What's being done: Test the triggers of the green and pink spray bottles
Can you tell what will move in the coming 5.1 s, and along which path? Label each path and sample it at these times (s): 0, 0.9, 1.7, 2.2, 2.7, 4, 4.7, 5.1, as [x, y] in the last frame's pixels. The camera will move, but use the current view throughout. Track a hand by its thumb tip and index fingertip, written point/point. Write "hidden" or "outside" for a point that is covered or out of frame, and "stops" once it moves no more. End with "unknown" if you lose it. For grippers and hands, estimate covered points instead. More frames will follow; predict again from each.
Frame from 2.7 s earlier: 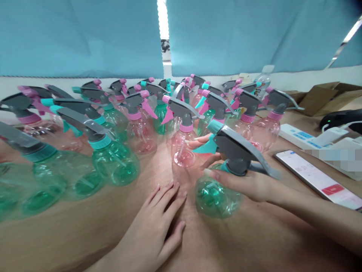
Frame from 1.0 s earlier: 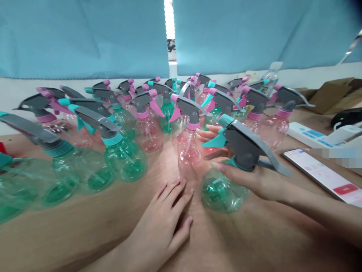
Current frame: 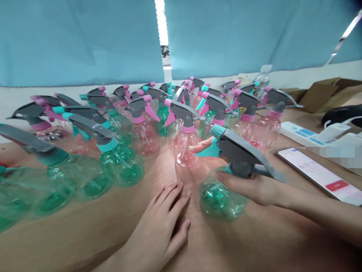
green spray bottle with teal trigger: [224, 179] [224, 181] [224, 181] [225, 182] [225, 183] [159, 173] [154, 154] [154, 148]
left hand: [185, 219]/[191, 193] [186, 220]/[191, 194] [186, 221]/[191, 196] [185, 221]/[191, 195] [186, 221]/[191, 195] [140, 239]/[155, 222] [137, 242]/[152, 229] [139, 241]/[153, 227]

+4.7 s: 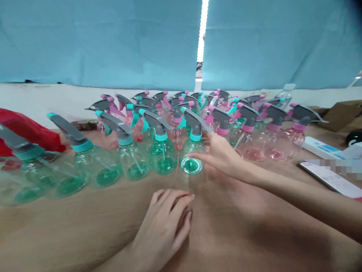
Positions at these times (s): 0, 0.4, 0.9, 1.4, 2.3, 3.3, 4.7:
green spray bottle with teal trigger: [193, 146] [191, 141] stops
pink spray bottle with pink trigger: [220, 134] [220, 134] [220, 134] [219, 136] [263, 182] [287, 162] [271, 159]
left hand: [184, 210]/[197, 202] [184, 211]/[196, 201] [184, 209]/[196, 200] [185, 205]/[195, 197] [268, 213]/[253, 169] [232, 188]/[232, 167] [227, 190]/[229, 176]
right hand: [188, 156]/[198, 139] [185, 151]/[195, 131] [224, 148]/[222, 144] [213, 140]/[223, 125] [274, 188]/[268, 178] [264, 143]/[283, 150] [264, 156]/[256, 145]

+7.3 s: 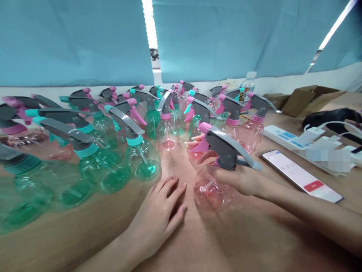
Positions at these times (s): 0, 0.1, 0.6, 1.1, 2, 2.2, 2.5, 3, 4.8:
right hand: [212, 168]/[196, 149] [211, 167]/[202, 157] [211, 166]/[195, 150] [213, 166]/[202, 158] [217, 170]/[223, 169] [216, 168]/[217, 166] [212, 166]/[210, 156] [209, 165]/[208, 156] [217, 172]/[214, 167]

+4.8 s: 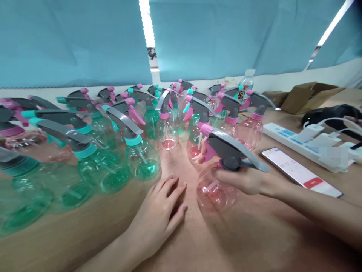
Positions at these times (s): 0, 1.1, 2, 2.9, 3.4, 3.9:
right hand: [217, 171]/[213, 166] [211, 170]/[203, 161] [209, 167]/[208, 164] unknown

